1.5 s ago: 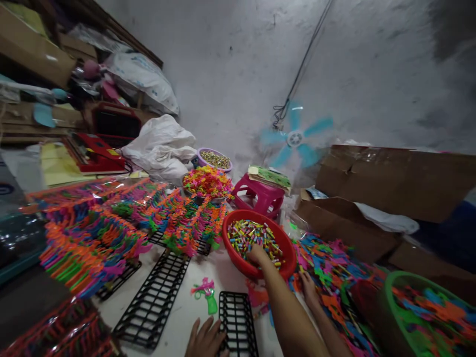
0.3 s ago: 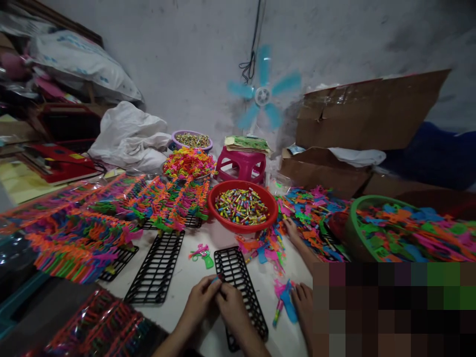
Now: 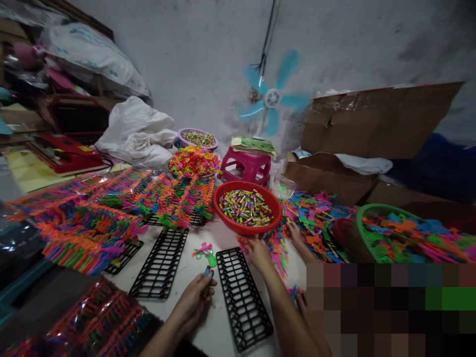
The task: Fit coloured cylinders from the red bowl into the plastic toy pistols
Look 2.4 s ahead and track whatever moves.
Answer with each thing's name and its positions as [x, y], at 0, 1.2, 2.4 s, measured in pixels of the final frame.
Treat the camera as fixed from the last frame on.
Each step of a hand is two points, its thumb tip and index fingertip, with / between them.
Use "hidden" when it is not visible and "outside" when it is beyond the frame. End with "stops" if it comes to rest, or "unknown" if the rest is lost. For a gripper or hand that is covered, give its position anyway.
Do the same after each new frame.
green and pink toy pistol: [207, 254] [207, 254] [219, 252]
orange and pink toy pistol: hidden [234, 265] [270, 262]
small bunch of coloured cylinders: [207, 273] [215, 285] [197, 273]
left hand: [213, 274]/[211, 278] [224, 285]/[227, 274] [205, 272]/[205, 264]
right hand: [245, 250]/[241, 243] [230, 264]/[230, 274] [221, 252]/[218, 259]

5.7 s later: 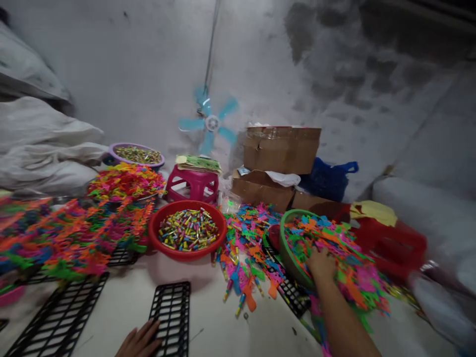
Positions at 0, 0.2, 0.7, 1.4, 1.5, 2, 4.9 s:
blue and pink toy pistol: hidden hidden [202, 286] [162, 313] [165, 315] [176, 323] [191, 304]
green toy pistol: hidden hidden hidden outside outside outside [194, 301]
right hand: [313, 253]/[312, 250] [316, 244]/[312, 243] [207, 264]/[207, 267] [186, 295]/[178, 298] [185, 296]/[179, 302] [186, 326]/[188, 308] [194, 321]/[202, 299]

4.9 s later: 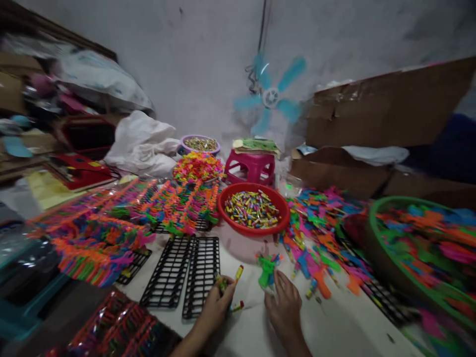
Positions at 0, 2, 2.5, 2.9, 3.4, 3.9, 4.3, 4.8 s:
green toy pistol: [266, 269] [266, 269] [266, 269] [266, 269] [257, 285] [261, 290] [280, 284] [277, 299]
handful of coloured cylinders: [227, 285] [252, 302] [245, 314] [243, 318] [241, 306] [243, 308] [240, 304] [246, 307]
left hand: [235, 282]/[233, 287] [255, 320]/[254, 297] [253, 313]/[258, 314] [260, 334]/[257, 324] [251, 311]/[247, 313] [248, 318]/[251, 297] [252, 304]/[249, 302] [260, 311]/[258, 300]

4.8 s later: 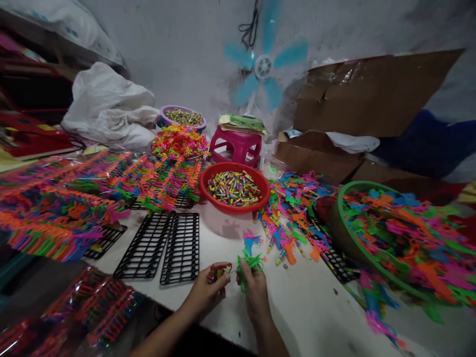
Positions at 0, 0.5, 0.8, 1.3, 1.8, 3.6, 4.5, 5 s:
blue and pink toy pistol: [251, 241] [251, 241] [251, 241] [252, 240] [247, 252] hidden hidden hidden
green toy pistol: [248, 265] [245, 265] [247, 268] [299, 269] stops
handful of coloured cylinders: [220, 273] [223, 281] [228, 288] [227, 277] [220, 263] hidden [223, 272] [222, 272]
left hand: [232, 275]/[232, 266] [231, 281]/[235, 270] [239, 292]/[246, 285] [237, 279]/[233, 279] [233, 265]/[232, 263] unknown
right hand: [241, 259]/[240, 270] [239, 259]/[239, 272] [240, 262]/[238, 273] [251, 243]/[255, 242] [244, 257]/[242, 268] unknown

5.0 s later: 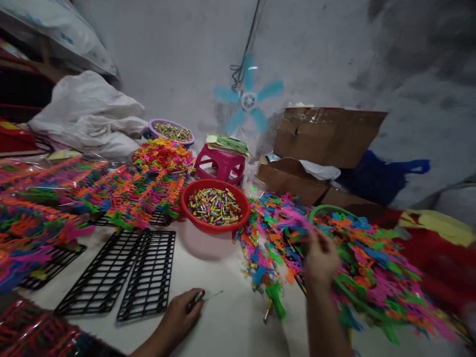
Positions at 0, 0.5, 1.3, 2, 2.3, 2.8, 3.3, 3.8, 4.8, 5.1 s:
handful of coloured cylinders: [195, 300] [190, 292] [189, 287] [180, 289] [179, 290] [181, 296] [176, 294] [180, 303] [176, 301] [176, 310]
green and orange toy pistol: hidden [210, 276] [214, 281] [204, 278] [200, 280] [203, 286] [210, 281] [211, 284] [210, 301] [206, 310]
orange and green toy pistol: hidden [213, 285] [213, 285] [202, 291] [195, 291] [197, 300] [196, 292] [200, 303] [198, 303] [193, 306]
blue toy pistol with pink trim: [297, 218] [196, 258] stops
pink toy pistol with blue trim: [292, 222] [181, 267] stops
left hand: [202, 299]/[206, 298] [197, 290]/[200, 284] [201, 284]/[201, 283] [194, 285]/[193, 293] [195, 288]/[190, 295] [196, 293]/[190, 303] [193, 288]/[185, 299] [200, 301]/[200, 302] [193, 293]/[194, 299] [192, 304]/[198, 298]
right hand: [313, 233]/[315, 230] [229, 278]/[230, 269] [222, 277]/[215, 276] [315, 331]/[315, 312] [214, 293]/[216, 278] [210, 293]/[210, 284] [211, 292]/[213, 298] [212, 291]/[213, 293] [212, 306]/[210, 302] [212, 313]/[210, 307]

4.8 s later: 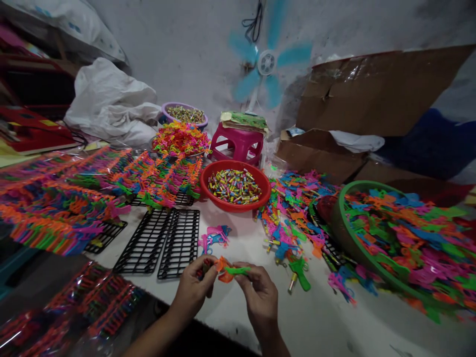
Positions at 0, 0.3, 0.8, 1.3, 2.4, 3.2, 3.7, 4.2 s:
handful of coloured cylinders: [204, 269] [205, 276] [205, 275] [206, 274] [211, 264] [224, 270] [229, 278] hidden
green and orange toy pistol: [235, 271] [232, 278] [233, 274] [234, 274] [229, 282] [235, 256] [235, 256] hidden
orange and green toy pistol: [224, 272] [220, 274] [219, 273] [219, 274] [235, 293] [243, 259] [244, 264] [291, 260]
left hand: [219, 263]/[220, 268] [219, 272]/[224, 267] [224, 276]/[227, 271] [225, 279]/[225, 276] [223, 262]/[223, 267] [233, 270]/[233, 282] [236, 285]/[238, 292] [207, 256]/[207, 251]
right hand: [237, 275]/[235, 271] [238, 280]/[235, 275] [234, 278]/[233, 274] [232, 278]/[231, 274] [238, 272]/[226, 274] [240, 261]/[244, 266] [239, 266]/[240, 269] [266, 262]/[267, 257]

